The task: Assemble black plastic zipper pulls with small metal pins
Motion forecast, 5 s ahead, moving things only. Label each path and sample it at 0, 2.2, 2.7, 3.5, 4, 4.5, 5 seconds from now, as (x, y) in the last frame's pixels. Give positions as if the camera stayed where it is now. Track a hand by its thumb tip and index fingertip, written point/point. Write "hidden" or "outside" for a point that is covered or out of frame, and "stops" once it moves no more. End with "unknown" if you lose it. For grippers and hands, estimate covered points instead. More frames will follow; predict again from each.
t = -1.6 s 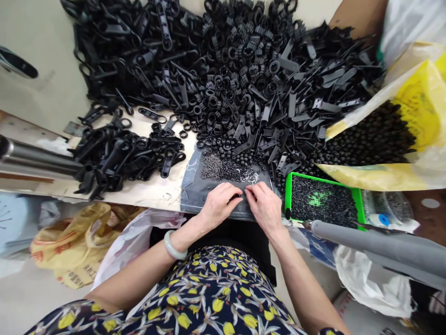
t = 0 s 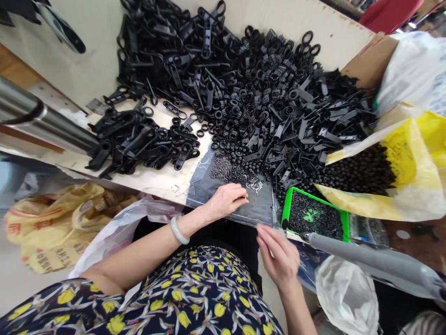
grey electric screwdriver: (373, 261) hidden hidden (349, 250) stops
black plastic zipper pull assembly: (243, 197) (244, 197) (145, 227) hidden hidden hidden hidden
left hand: (249, 201)/(244, 202) (247, 201)/(245, 200) (147, 224)/(151, 223) (218, 186)/(219, 188) (216, 186)/(218, 187) (209, 184)/(209, 190) (223, 186)/(221, 194)

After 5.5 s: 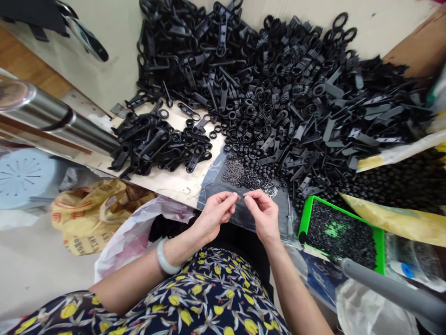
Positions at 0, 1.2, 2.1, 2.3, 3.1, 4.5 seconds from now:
black plastic zipper pull with ring: (193, 160) (193, 160) (200, 158) (226, 197) (237, 218) (232, 216)
left hand: (241, 194)/(238, 202) (240, 200)/(237, 211) (200, 171)/(193, 173) (231, 205)/(217, 204) (241, 229)/(240, 214) (241, 220)/(241, 210)
right hand: (248, 197)/(246, 199) (242, 209)/(237, 204) (236, 209)/(233, 208) (247, 211)/(244, 211) (247, 224)/(245, 223) (240, 217)/(237, 214)

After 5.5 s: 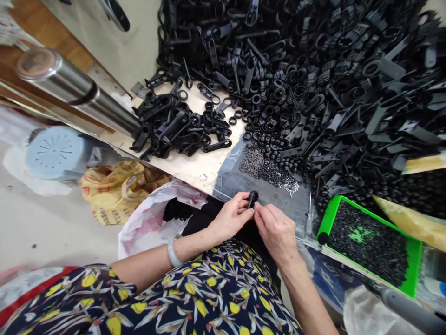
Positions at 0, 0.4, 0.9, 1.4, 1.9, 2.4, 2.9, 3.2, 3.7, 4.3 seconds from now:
left hand: (256, 212)/(255, 199) (255, 213)/(255, 198) (253, 212)/(251, 196) (252, 216)/(251, 197) (254, 218)/(253, 199) (255, 217)/(250, 197) (246, 216)/(249, 198) (248, 214)/(251, 198) (247, 209)/(252, 198) (255, 203)/(251, 195)
right hand: (257, 210)/(254, 208) (256, 206)/(257, 213) (259, 207)/(254, 206) (259, 215)/(252, 213) (256, 207)/(256, 214) (257, 205)/(256, 212) (256, 214)/(251, 210) (254, 215)/(252, 204) (258, 213)/(250, 211) (293, 212)/(283, 201)

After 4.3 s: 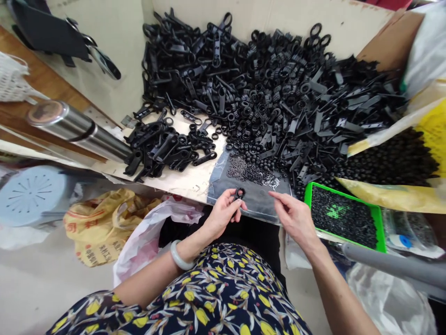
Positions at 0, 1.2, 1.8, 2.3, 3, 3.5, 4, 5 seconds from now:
black plastic zipper pull with ring: (237, 197) (235, 194) (233, 194) (234, 195) (235, 195) (235, 196) (232, 200) (231, 176)
thin metal rod tool: (290, 191) (287, 197) (246, 200) (245, 199) (245, 199) (243, 200) (239, 198) (289, 193)
left hand: (245, 199)/(242, 194) (243, 195)/(240, 194) (243, 196)/(240, 194) (244, 196)/(240, 195) (243, 197)/(241, 196) (243, 198)/(239, 197) (238, 199)/(237, 194) (242, 178)/(236, 174)
right hand: (277, 201)/(268, 194) (288, 204)/(289, 207) (255, 203)/(247, 199) (253, 206)/(243, 199) (253, 208)/(243, 200) (251, 209)/(240, 201) (247, 208)/(238, 199) (300, 170)/(298, 169)

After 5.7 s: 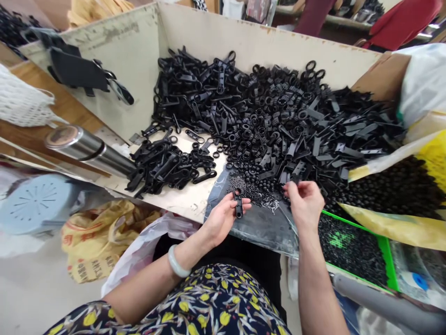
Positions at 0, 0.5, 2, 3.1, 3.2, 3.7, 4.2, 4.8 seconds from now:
black plastic zipper pull with ring: (238, 204) (241, 207) (233, 212) (231, 216) (232, 217) (235, 217) (247, 215) (250, 217)
flat black plastic lever piece: (286, 192) (247, 209) (238, 219) (240, 225) (241, 226) (242, 223) hidden hidden
left hand: (239, 202)/(241, 195) (245, 207)/(245, 200) (237, 212)/(235, 206) (240, 222)/(235, 217) (241, 224)/(237, 218) (243, 225)/(242, 217) (274, 191)/(274, 191) (263, 215)/(266, 213)
right hand: (287, 183)/(290, 185) (249, 214)/(247, 204) (233, 225)/(231, 220) (235, 230)/(238, 236) (235, 231)/(238, 238) (241, 227)/(239, 225) (254, 222)/(255, 208) (275, 213)/(274, 216)

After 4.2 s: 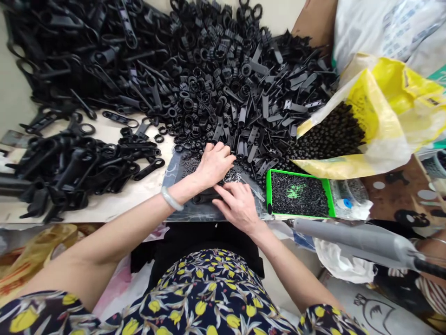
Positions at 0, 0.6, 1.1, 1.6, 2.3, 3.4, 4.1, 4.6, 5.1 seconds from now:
grey electric screwdriver: (355, 239) (355, 239) (355, 239) (355, 239) (355, 239) (355, 239) (355, 239) (358, 220) (259, 194)
left hand: (232, 164)/(233, 164) (222, 193)/(225, 190) (221, 199)/(224, 196) (222, 200)/(227, 197) (221, 201)/(223, 199) (222, 201)/(222, 198) (221, 200)/(224, 199) (220, 201)/(224, 197) (220, 201)/(223, 202)
right hand: (216, 201)/(215, 187) (238, 186)/(238, 188) (234, 196)/(233, 199) (232, 199)/(231, 202) (231, 198)/(231, 201) (229, 199)/(230, 202) (223, 204)/(222, 201) (311, 211)/(320, 192) (231, 184)/(235, 180)

